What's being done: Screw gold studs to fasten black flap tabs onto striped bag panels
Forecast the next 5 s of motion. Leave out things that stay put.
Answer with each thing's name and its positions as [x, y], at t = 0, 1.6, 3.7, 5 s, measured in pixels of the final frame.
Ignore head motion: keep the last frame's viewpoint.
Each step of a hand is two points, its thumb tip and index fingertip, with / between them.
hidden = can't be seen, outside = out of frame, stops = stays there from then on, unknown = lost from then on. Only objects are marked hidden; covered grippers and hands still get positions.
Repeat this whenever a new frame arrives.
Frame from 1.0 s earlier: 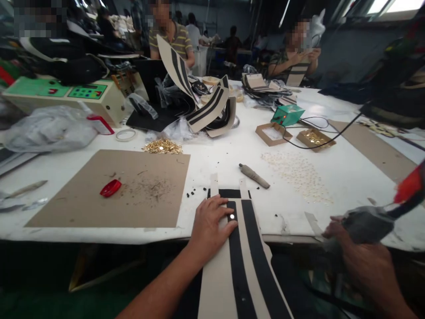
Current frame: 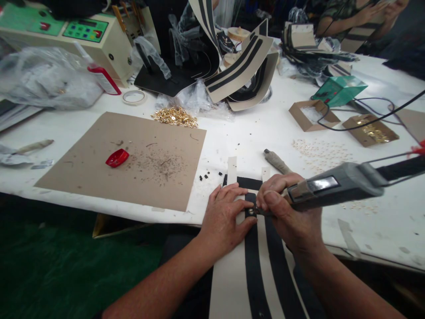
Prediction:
beige and black striped bag panel: [256, 266] [257, 278] [264, 221] [251, 210]
gray electric screwdriver: [325, 188] [351, 185] hidden [357, 236]
left hand: [256, 219]/[258, 206] [254, 221]/[256, 210] [247, 183]/[240, 167] [273, 247]/[254, 208]
right hand: [264, 193]/[271, 199] [291, 205]/[292, 201] unknown

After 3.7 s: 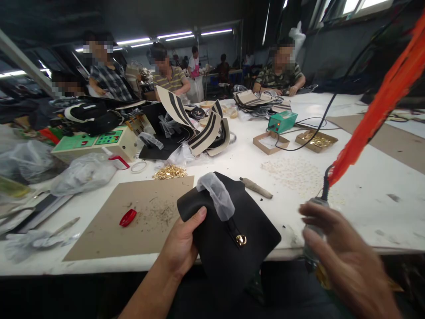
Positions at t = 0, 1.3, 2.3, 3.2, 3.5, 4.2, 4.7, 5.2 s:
beige and black striped bag panel: [229, 232] [217, 226] [204, 233] [230, 266] [227, 264] [174, 311] [174, 270] [174, 246]
left hand: [209, 209]/[210, 200] [228, 245]/[223, 225] [214, 248]/[208, 234] [222, 296]/[224, 253] [207, 257]/[206, 231] unknown

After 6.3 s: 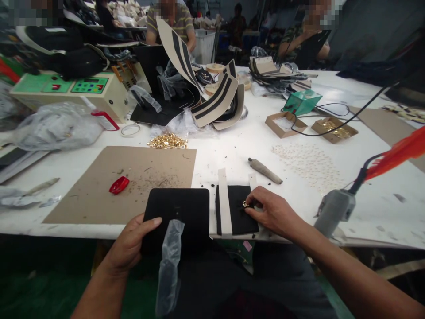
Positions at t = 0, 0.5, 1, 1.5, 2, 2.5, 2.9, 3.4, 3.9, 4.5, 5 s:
beige and black striped bag panel: [178, 226] [178, 226] [177, 226] [177, 225] [176, 226] [176, 226] [177, 225] [177, 224] [177, 222] [177, 225] [216, 264]
gold ring fitting: [246, 204] [245, 205] [244, 209] [242, 213] stops
left hand: [166, 219]/[172, 213] [164, 221]/[169, 217] [162, 221]/[168, 218] [162, 221]/[170, 213] [162, 222]/[169, 214] [163, 221]/[169, 217] [164, 221]/[169, 219] [164, 220]/[170, 217] [164, 220]/[170, 214] [164, 220]/[168, 217] [194, 256]/[200, 234]
right hand: [250, 208]/[248, 205] [249, 205]/[245, 208] [247, 212]/[246, 214] [245, 216]/[244, 219] [243, 215]/[240, 215] [243, 216]/[242, 218] [243, 216]/[241, 215] [245, 216]/[242, 218] [245, 216]/[243, 218] [247, 212]/[243, 209] [261, 273]/[253, 263]

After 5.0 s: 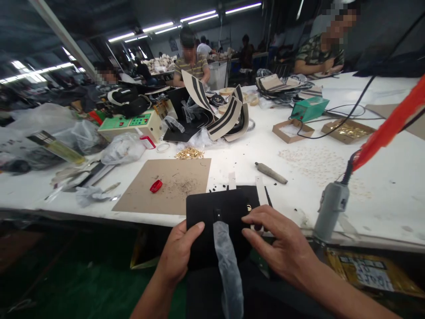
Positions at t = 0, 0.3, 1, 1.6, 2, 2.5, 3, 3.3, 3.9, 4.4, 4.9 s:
beige and black striped bag panel: [219, 226] [241, 268] [243, 270] [261, 262] [261, 254] [260, 247] [258, 243] [258, 250] [256, 238] stops
gold screw stud: hidden hidden outside [265, 288] [266, 281] [266, 281] [266, 280] [265, 278] [263, 275] [266, 282] [267, 283]
left hand: [205, 221]/[210, 212] [226, 271]/[231, 239] [228, 227]/[218, 211] [247, 212]/[247, 208] [243, 208]/[241, 208] [243, 207]/[241, 206] [242, 207]/[241, 208] [248, 244]/[246, 254] [242, 201]/[240, 195] stops
right hand: [248, 230]/[242, 223] outside/[228, 241] [257, 231]/[243, 232] [259, 207]/[259, 210] [256, 203]/[257, 206] [255, 201]/[255, 203] [255, 202]/[255, 203] [262, 235]/[264, 243] [253, 201]/[252, 201] stops

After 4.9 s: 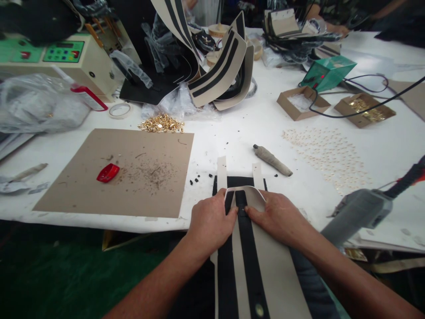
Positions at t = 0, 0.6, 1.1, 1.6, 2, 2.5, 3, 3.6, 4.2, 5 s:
beige and black striped bag panel: [252, 257] [252, 263] [253, 259] [252, 222] [252, 222] [255, 263] [256, 268] [254, 269] [253, 269] [256, 272]
gold screw stud: [260, 310] [259, 310] [255, 302] [257, 305] [259, 308] [261, 311] stops
left hand: [233, 207]/[230, 196] [231, 208]/[223, 188] [241, 212]/[244, 205] [242, 207]/[237, 197] [244, 207]/[238, 197] [245, 217]/[244, 207] [246, 218]/[244, 208] [247, 218]/[242, 208] [247, 219]/[243, 206] [245, 219]/[244, 209]
right hand: [249, 205]/[246, 203] [247, 206]/[247, 202] [248, 206]/[249, 199] [409, 228]/[384, 222] [378, 194]/[365, 192] [367, 196]/[365, 201] [349, 251]/[346, 246] [243, 209]/[246, 216] [243, 208]/[246, 214] [317, 232]/[331, 233]

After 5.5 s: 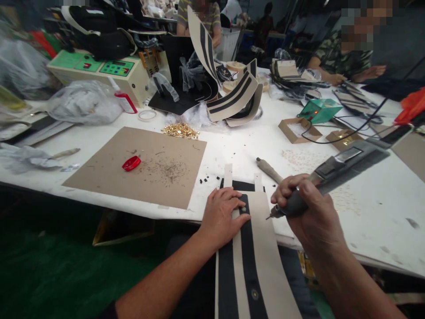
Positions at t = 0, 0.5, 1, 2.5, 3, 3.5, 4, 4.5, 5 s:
beige and black striped bag panel: [251, 259] [249, 256] [249, 255] [248, 255] [249, 255] [253, 258] [255, 258] [253, 251] [252, 231]
gray electric screwdriver: [329, 175] [289, 174] [284, 176] [287, 184] [284, 173] [319, 200] [348, 223] stops
left hand: [248, 216]/[247, 207] [248, 216]/[247, 207] [250, 214]/[248, 204] [248, 214]/[247, 207] [248, 215]/[248, 206] [247, 215]/[247, 206] [245, 214]/[246, 202] [241, 213]/[237, 182] [236, 208]/[237, 198]
right hand: [299, 182]/[294, 188] [248, 180]/[255, 193] [244, 185]/[250, 196] [245, 194]/[251, 200] [245, 187]/[252, 196] unknown

